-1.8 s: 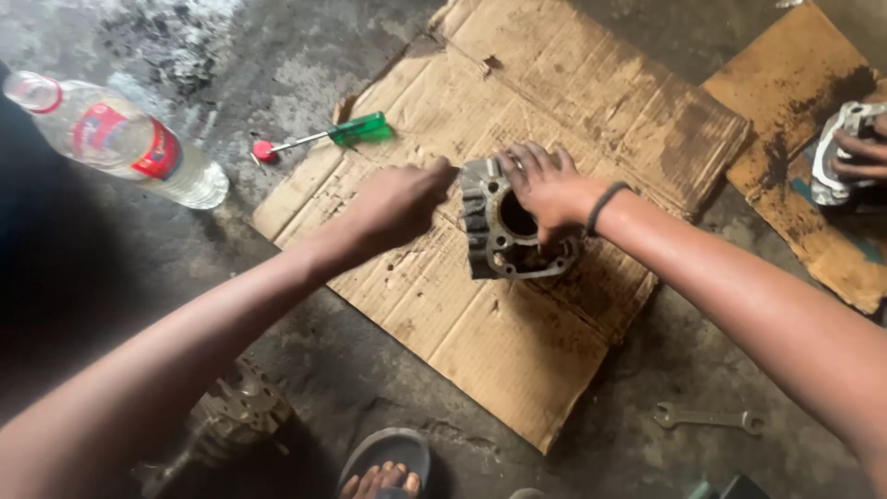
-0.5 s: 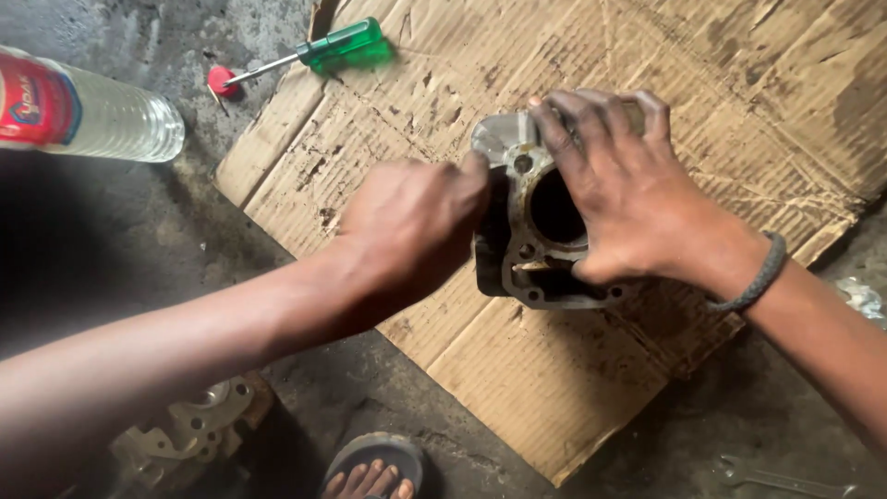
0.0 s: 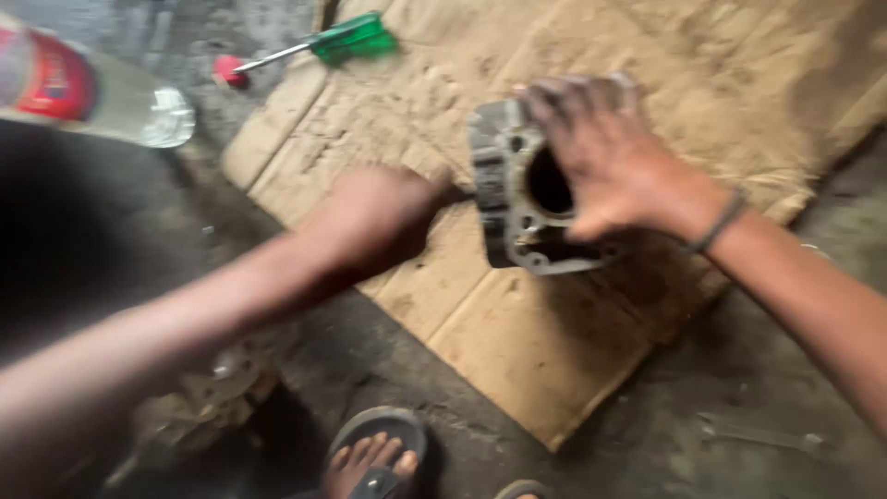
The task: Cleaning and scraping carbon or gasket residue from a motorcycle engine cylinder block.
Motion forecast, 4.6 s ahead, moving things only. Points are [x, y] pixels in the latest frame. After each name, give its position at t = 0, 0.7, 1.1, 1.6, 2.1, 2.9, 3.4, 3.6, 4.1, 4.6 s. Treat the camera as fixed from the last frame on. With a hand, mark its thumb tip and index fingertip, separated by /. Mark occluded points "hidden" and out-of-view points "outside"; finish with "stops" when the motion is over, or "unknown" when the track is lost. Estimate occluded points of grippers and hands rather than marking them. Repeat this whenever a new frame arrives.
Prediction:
grey finned engine cylinder block: [550, 187] [572, 219] [571, 204] [562, 186] [558, 178] [555, 178] [557, 173] [558, 178] [568, 179] [569, 194]
left hand: [431, 225]/[465, 212] [475, 206]/[481, 178] [482, 194]/[479, 180] [463, 190]/[463, 174] [487, 196]/[482, 175] [456, 183]/[463, 176] [491, 165]/[479, 168] [476, 159]/[479, 156] [500, 214]/[505, 195] [494, 161]/[488, 158]
right hand: [562, 245]/[530, 86] [591, 258]/[543, 115] [566, 245]/[547, 104] [572, 234]/[537, 80] [558, 232]/[536, 79] [580, 223]/[533, 81] [575, 217]/[540, 73] [571, 225]/[547, 75] [562, 236]/[551, 69] [578, 239]/[545, 86]

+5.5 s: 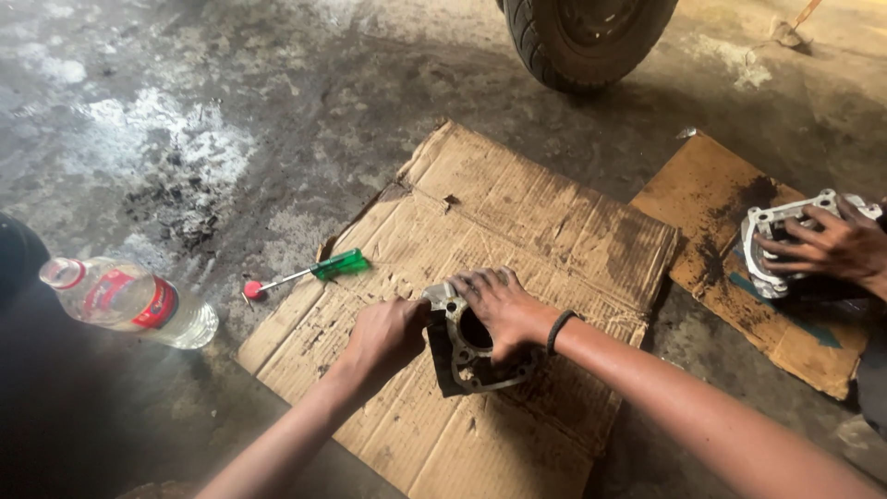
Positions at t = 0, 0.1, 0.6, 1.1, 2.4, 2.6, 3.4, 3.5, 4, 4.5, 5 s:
grey finned engine cylinder block: [481, 337] [483, 336] [481, 322] [484, 316] [479, 320] [479, 316] [483, 314] [483, 313] [486, 317] [482, 314] [479, 312]
flat metal scraper blade: hidden hidden [414, 298] hidden [425, 307] [425, 312] [417, 310] [426, 312] [433, 322] [430, 315] [430, 314]
left hand: [420, 319]/[424, 318] [417, 320]/[423, 315] [414, 306]/[405, 310] [438, 312]/[432, 312] [415, 315]/[399, 328] [411, 319]/[405, 327] [412, 315]/[399, 321] [410, 315]/[404, 317] [415, 332]/[414, 320] [415, 323]/[419, 309] [433, 315]/[431, 311]
right hand: [497, 365]/[455, 273] [499, 365]/[456, 275] [495, 351]/[461, 260] [491, 355]/[458, 260] [492, 352]/[456, 262] [494, 355]/[457, 258] [492, 357]/[461, 257] [497, 354]/[459, 258] [499, 354]/[460, 261] [499, 351]/[458, 261] [498, 343]/[457, 258]

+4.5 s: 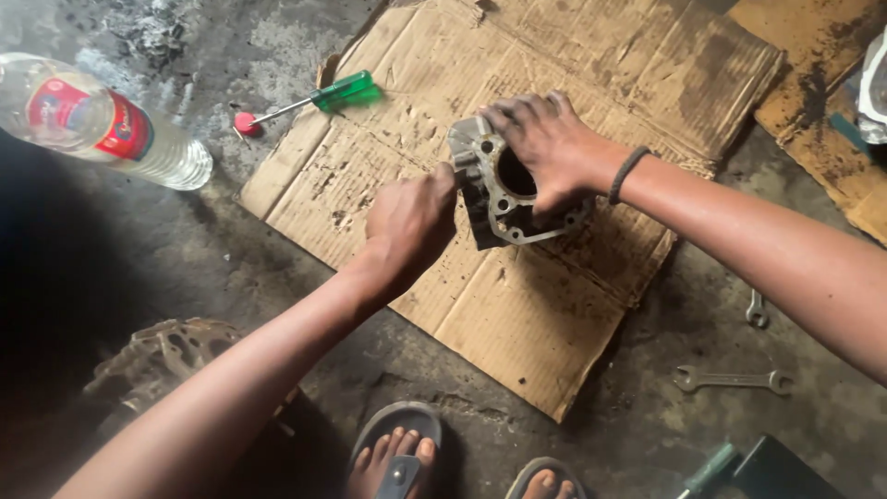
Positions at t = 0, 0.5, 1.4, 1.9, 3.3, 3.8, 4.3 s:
left hand: [437, 187]/[442, 170] [460, 178]/[457, 173] [449, 184]/[452, 187] [448, 175]/[450, 181] [435, 175]/[436, 176] [461, 173]/[449, 182] [445, 172]/[440, 166]
right hand: [536, 221]/[492, 107] [534, 211]/[490, 104] [540, 211]/[494, 98] [542, 218]/[491, 101] [523, 220]/[487, 94] [533, 216]/[484, 94] [536, 208]/[488, 88]

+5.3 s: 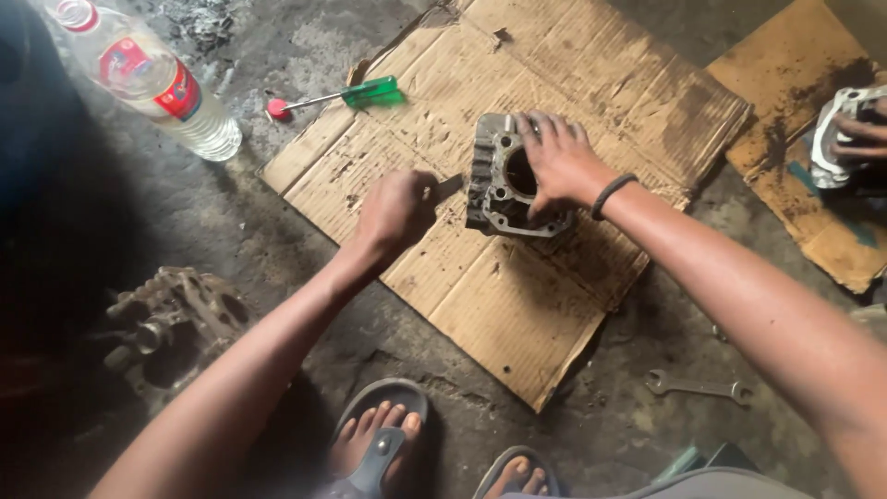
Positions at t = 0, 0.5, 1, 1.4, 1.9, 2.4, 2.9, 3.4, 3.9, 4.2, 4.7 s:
flat metal scraper blade: [446, 190] [447, 169] [473, 168] [467, 172] [461, 177] [475, 172] [452, 165] [457, 170] [457, 173] [462, 171] [450, 177]
left hand: [428, 196]/[435, 204] [440, 167]/[430, 200] [444, 170]/[466, 174] [450, 165]/[449, 176] [443, 167]/[465, 167] [452, 162]/[454, 166] [441, 172]/[439, 181] [437, 183]/[446, 184] [440, 169]/[450, 165] [440, 171]/[455, 163] [444, 172]/[435, 176]
right hand: [527, 221]/[522, 111] [521, 220]/[518, 109] [527, 222]/[519, 108] [525, 220]/[516, 109] [531, 225]/[521, 110] [522, 225]/[513, 111] outside/[363, 486] [490, 446]/[424, 480] [469, 440]/[431, 429] [521, 283]/[502, 282] [514, 176]/[533, 119]

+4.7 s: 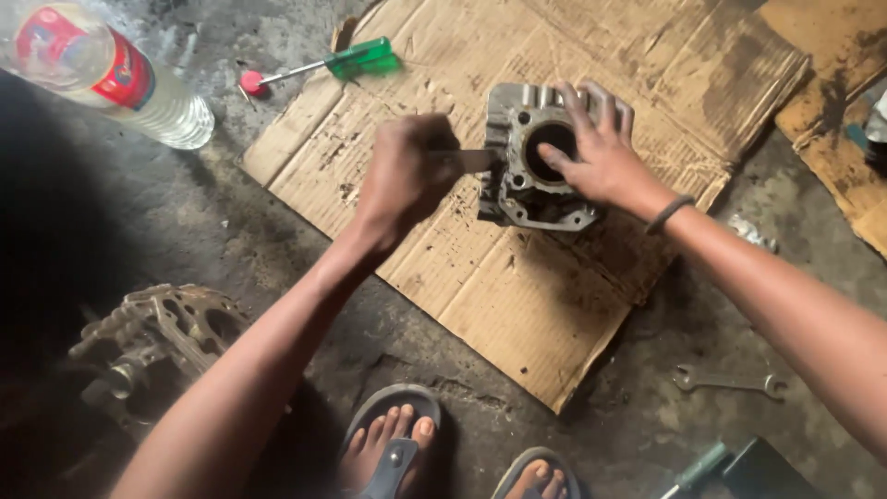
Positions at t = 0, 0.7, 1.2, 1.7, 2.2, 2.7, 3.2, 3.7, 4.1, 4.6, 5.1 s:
grey finned engine cylinder block: [545, 157] [547, 157] [553, 160] [562, 166] [540, 167] [525, 152] [549, 143] [548, 155] stops
flat metal scraper blade: [468, 161] [477, 149] [492, 155] [502, 173] [477, 162] [482, 167] [487, 172] [500, 179] [485, 183] [483, 186] [496, 211]
left hand: [460, 154]/[450, 160] [448, 135]/[456, 135] [470, 145]/[467, 149] [473, 174]/[483, 175] [445, 179]/[454, 174] [488, 169]/[477, 167] [492, 172]/[450, 176] [492, 180]/[457, 190] [500, 185]/[454, 200] [455, 198]/[476, 186] [483, 205]/[471, 224]
right hand: [538, 150]/[563, 79] [550, 166]/[570, 81] [553, 167]/[571, 80] [546, 172]/[597, 96] [559, 210]/[581, 104] [538, 185]/[570, 139] [558, 109]/[598, 74] [559, 118]/[599, 86] [560, 121]/[600, 91] [562, 117]/[602, 86] [564, 118]/[608, 83]

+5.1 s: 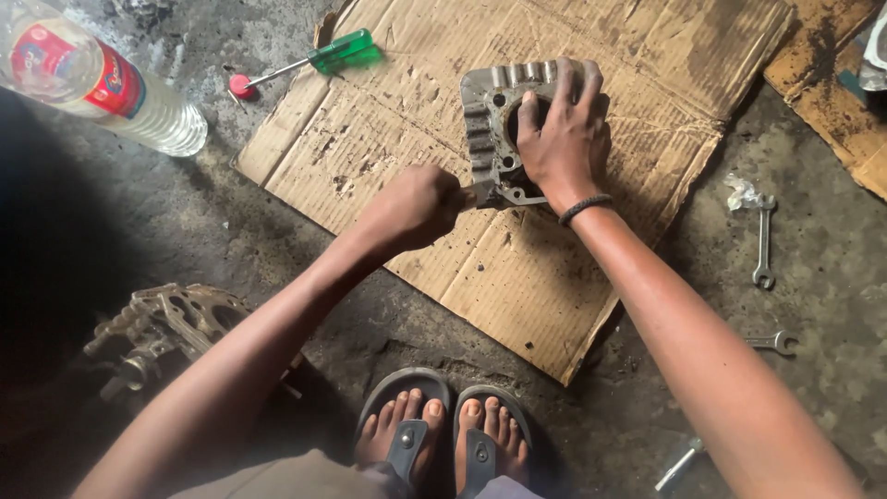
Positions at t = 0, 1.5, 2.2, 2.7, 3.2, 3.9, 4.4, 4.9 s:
grey finned engine cylinder block: [525, 133] [518, 131] [517, 128] [516, 149] [520, 133] [512, 126] stops
flat metal scraper blade: [474, 194] [486, 242] [451, 168] [425, 112] [438, 118] [454, 126] hidden hidden
left hand: [459, 189]/[451, 209] [472, 235]/[457, 242] [458, 134]/[450, 136] [402, 141]/[400, 140] [424, 153]/[429, 164] [450, 169]/[440, 177] [464, 180]/[461, 186] [465, 157]/[447, 163]
right hand: [532, 95]/[571, 55] [520, 77]/[566, 33] [514, 94]/[542, 50] [519, 112]/[584, 48] [478, 206]/[564, 78] [495, 207]/[548, 78] [496, 208]/[535, 88] [492, 208]/[529, 94]

